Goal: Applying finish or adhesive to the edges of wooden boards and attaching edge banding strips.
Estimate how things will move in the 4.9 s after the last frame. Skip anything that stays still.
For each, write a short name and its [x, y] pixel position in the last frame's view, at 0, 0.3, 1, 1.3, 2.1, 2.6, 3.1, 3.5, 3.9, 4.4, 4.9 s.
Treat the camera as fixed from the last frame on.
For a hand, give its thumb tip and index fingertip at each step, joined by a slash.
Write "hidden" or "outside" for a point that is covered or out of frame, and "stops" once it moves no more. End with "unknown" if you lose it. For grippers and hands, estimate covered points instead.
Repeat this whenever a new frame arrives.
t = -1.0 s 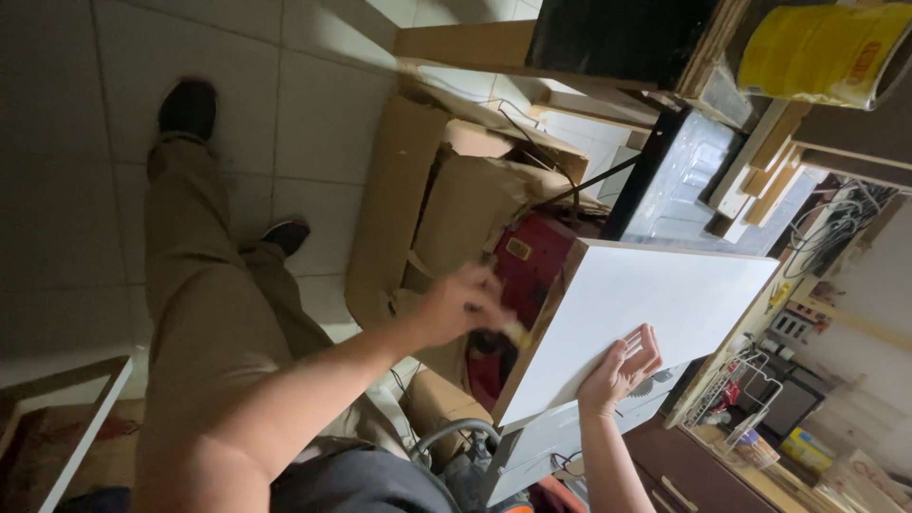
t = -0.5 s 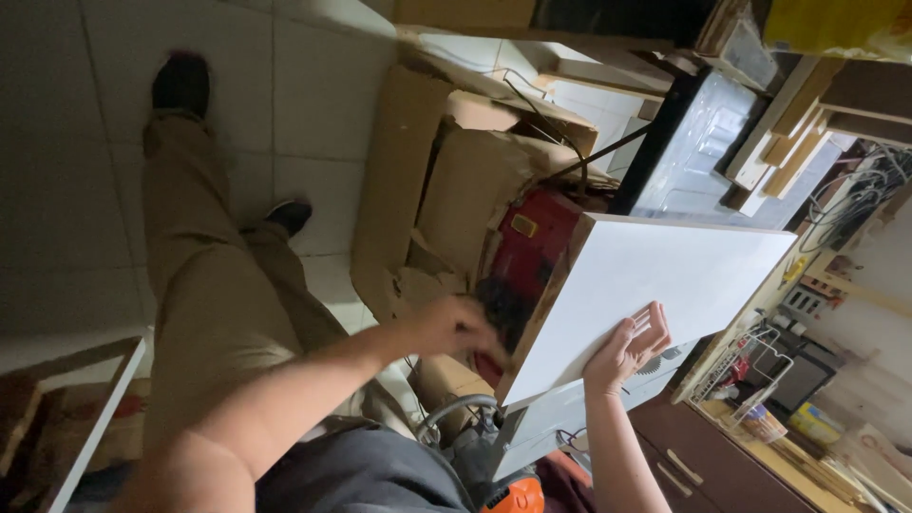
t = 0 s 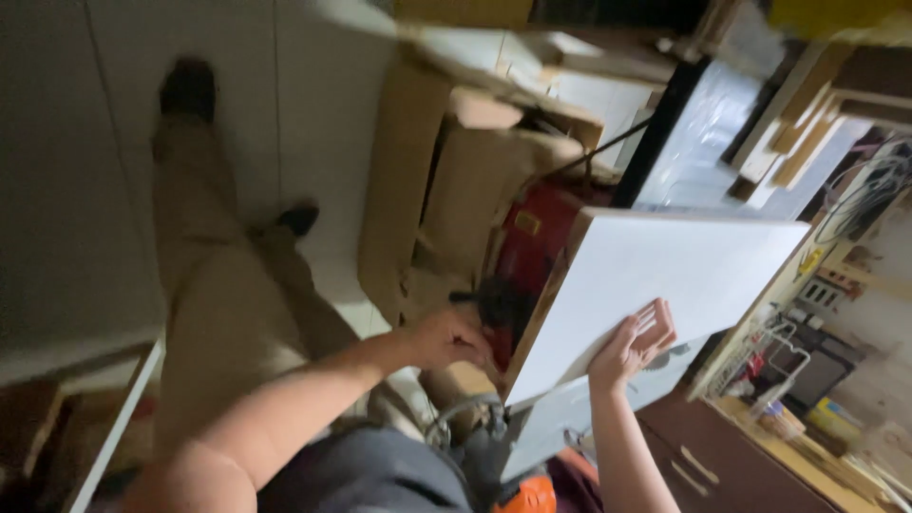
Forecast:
small wooden glue brush: [490, 369] [503, 221] hidden hidden outside [711, 137] [566, 271] [463, 366] [477, 358] [476, 368] [496, 349]
left hand: [486, 356]/[492, 352] [498, 222]/[503, 222] outside outside outside unknown
right hand: [635, 318]/[656, 301] [631, 314]/[652, 297] [592, 311]/[619, 294] [592, 314]/[620, 298] [593, 313]/[619, 297] [593, 313]/[619, 296] [607, 312]/[635, 295] [620, 316]/[645, 300] [629, 315]/[649, 299] stops

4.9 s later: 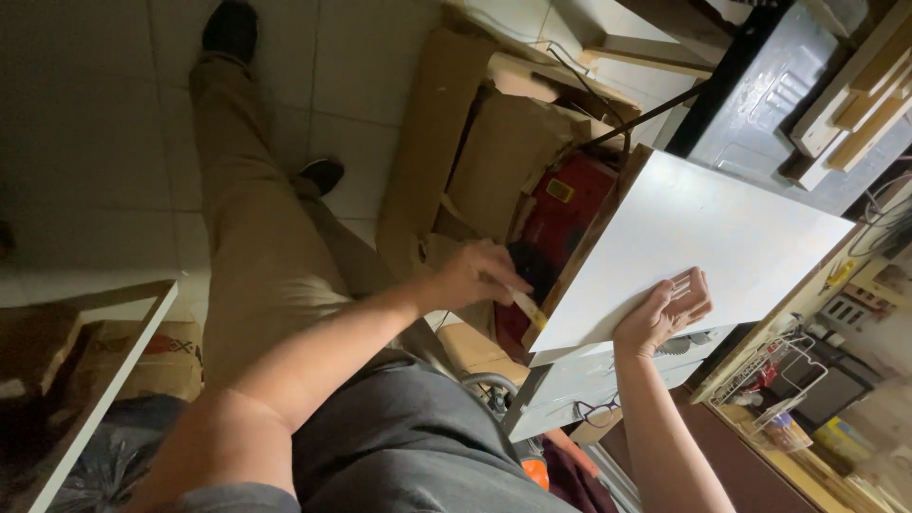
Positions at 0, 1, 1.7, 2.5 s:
small wooden glue brush: [524, 304] [537, 259] [533, 246] [566, 250]
left hand: [512, 304]/[524, 288] [527, 258]/[540, 244] [527, 236]/[527, 247] [558, 233]/[544, 246]

